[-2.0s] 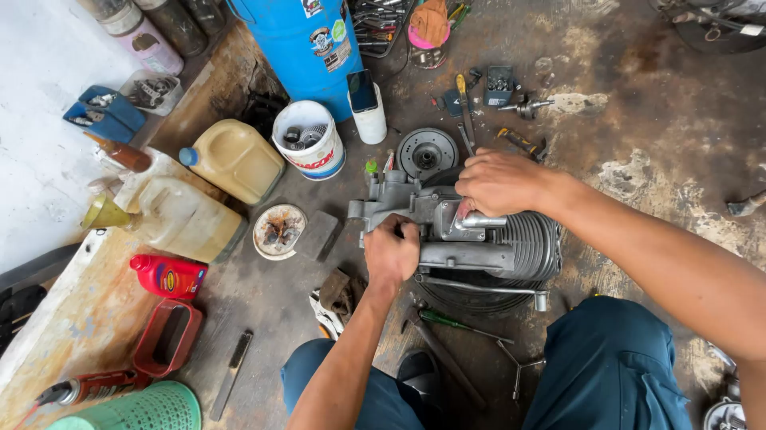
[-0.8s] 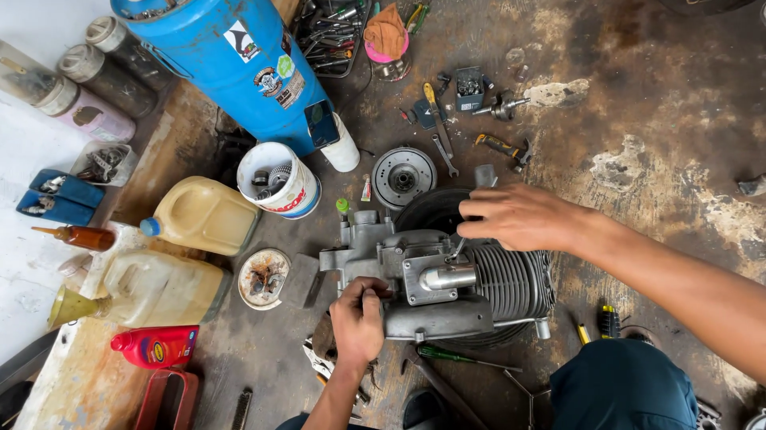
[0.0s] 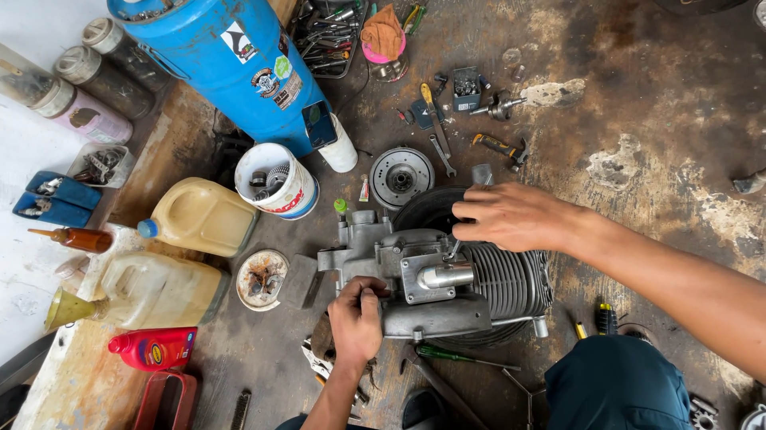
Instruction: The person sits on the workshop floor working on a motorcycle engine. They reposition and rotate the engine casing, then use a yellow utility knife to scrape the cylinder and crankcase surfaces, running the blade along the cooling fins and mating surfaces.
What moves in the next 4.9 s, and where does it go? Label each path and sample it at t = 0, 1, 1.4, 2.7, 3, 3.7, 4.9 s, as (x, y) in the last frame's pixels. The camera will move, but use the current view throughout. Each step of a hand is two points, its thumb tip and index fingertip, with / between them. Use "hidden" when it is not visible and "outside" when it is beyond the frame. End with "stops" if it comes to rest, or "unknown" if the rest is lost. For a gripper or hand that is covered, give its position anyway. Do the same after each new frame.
metal hex key: (456, 246) (455, 243) (454, 242) (452, 243) (454, 237) (467, 284) (474, 289)
right hand: (491, 221)/(476, 229) (456, 252)/(469, 223) (452, 242)/(468, 224) (468, 226)/(451, 232) (484, 216)/(463, 229) (485, 279)/(485, 279) (485, 296)/(512, 288)

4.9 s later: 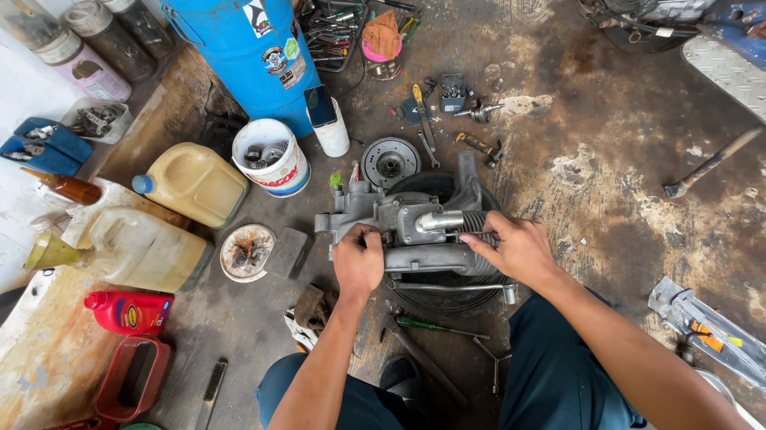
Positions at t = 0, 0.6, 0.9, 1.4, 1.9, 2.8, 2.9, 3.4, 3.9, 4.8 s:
metal hex key: (460, 235) (476, 233) (476, 234) (477, 235) (478, 235) (447, 195) (448, 187) (442, 190) (435, 186) (442, 196)
right hand: (469, 241)/(491, 235) (465, 238)/(488, 233) (464, 240)/(486, 235) (465, 239)/(488, 238) (466, 240)/(489, 238) (443, 199)/(461, 197) (429, 199)/(450, 192) (423, 199)/(445, 194) (419, 202)/(441, 191) (422, 207)/(450, 204)

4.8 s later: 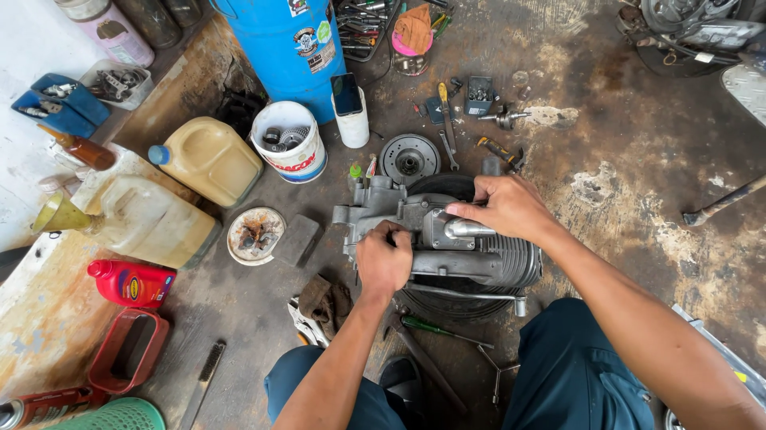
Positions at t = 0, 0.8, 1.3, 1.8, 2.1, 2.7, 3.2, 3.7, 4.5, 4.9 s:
metal hex key: (475, 203) (473, 210) (486, 195) (471, 194) (467, 195) (449, 173) (451, 181) (451, 183) (451, 188) (455, 191)
right hand: (455, 212)/(482, 211) (454, 209)/(480, 216) (460, 201)/(484, 201) (449, 212)/(477, 197) (451, 219)/(471, 194) (442, 212)/(454, 177) (445, 213)/(463, 177) (441, 209)/(465, 180) stops

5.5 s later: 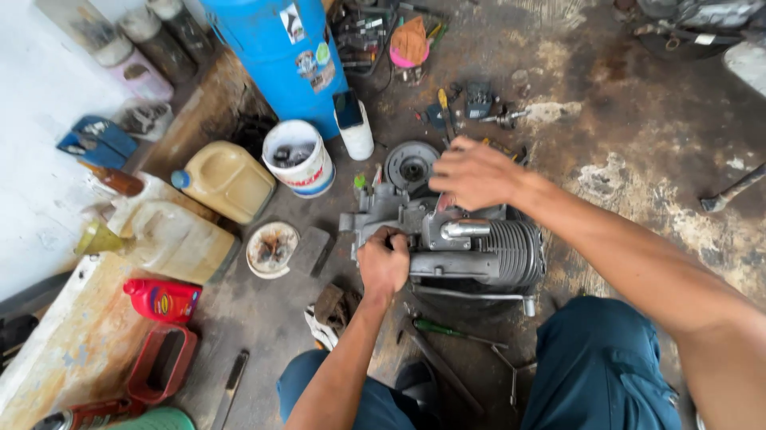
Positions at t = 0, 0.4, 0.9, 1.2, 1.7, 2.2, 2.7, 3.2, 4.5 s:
grey motorcycle engine: (443, 241) (450, 248) (456, 254) (462, 251) (467, 249) (475, 241) (458, 236) (501, 243) (501, 243)
metal hex key: (438, 203) hidden hidden hidden (540, 353) (522, 333) stops
left hand: (395, 239)/(405, 239) (396, 235)/(403, 233) (414, 226)/(410, 227) (426, 230)/(414, 224) (427, 230)/(410, 223) (441, 264)/(413, 212) (427, 258)/(414, 215) (540, 276)/(535, 226) (672, 389)/(682, 369)
right hand: (438, 213)/(443, 184) (444, 199)/(447, 200) (493, 159)/(492, 151) (598, 233)/(599, 235) (534, 319)/(537, 324) (570, 249)/(559, 249) (538, 235)/(527, 235) (596, 272)/(585, 269) (644, 387)/(660, 377)

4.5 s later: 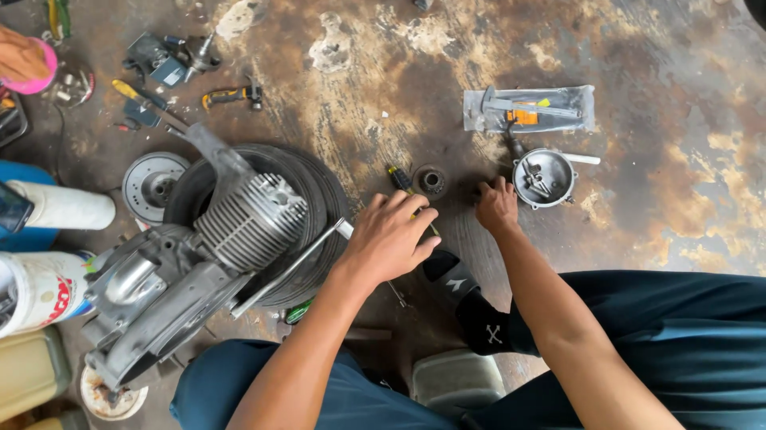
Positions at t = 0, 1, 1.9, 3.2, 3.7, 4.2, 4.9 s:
long steel sleeve nut: hidden (422, 140) (263, 178) (253, 180) (250, 179) (248, 180) (244, 180)
left hand: (433, 240)/(431, 214) (398, 234)/(391, 211) (299, 218)/(231, 196) (294, 217)/(239, 192) stops
right hand: (477, 205)/(481, 188) (423, 144)/(420, 140) (286, 185)/(277, 176) (277, 187)/(276, 183) (284, 190)/(278, 180) (279, 184)/(277, 183) (270, 173)/(291, 193)

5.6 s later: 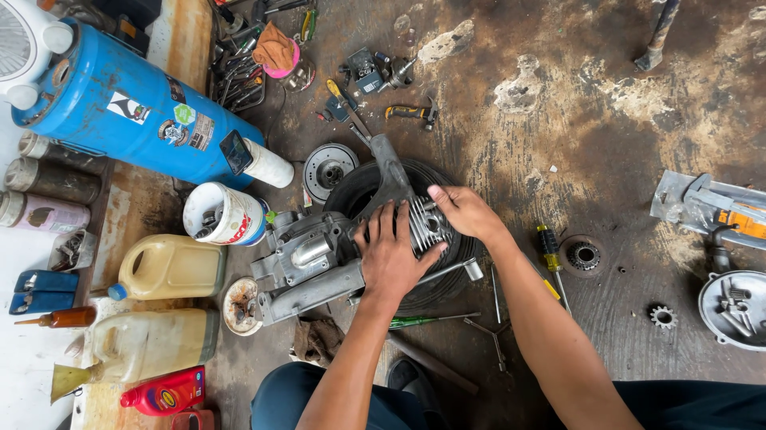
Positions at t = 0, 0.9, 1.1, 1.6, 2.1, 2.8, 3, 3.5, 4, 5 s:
long steel sleeve nut: (430, 205) (400, 209) stops
long steel sleeve nut: hidden (461, 193) (456, 189) (425, 210) stops
left hand: (443, 241)/(405, 202) (347, 252)/(310, 220) (317, 232)/(285, 204) (307, 224)/(275, 197) stops
right hand: (440, 192)/(439, 211) (470, 188)/(453, 186) (460, 188)/(450, 176) (437, 210)/(436, 196) (432, 212)/(433, 199) (435, 209)/(433, 212) (434, 200)/(443, 225) (433, 208)/(436, 223) stops

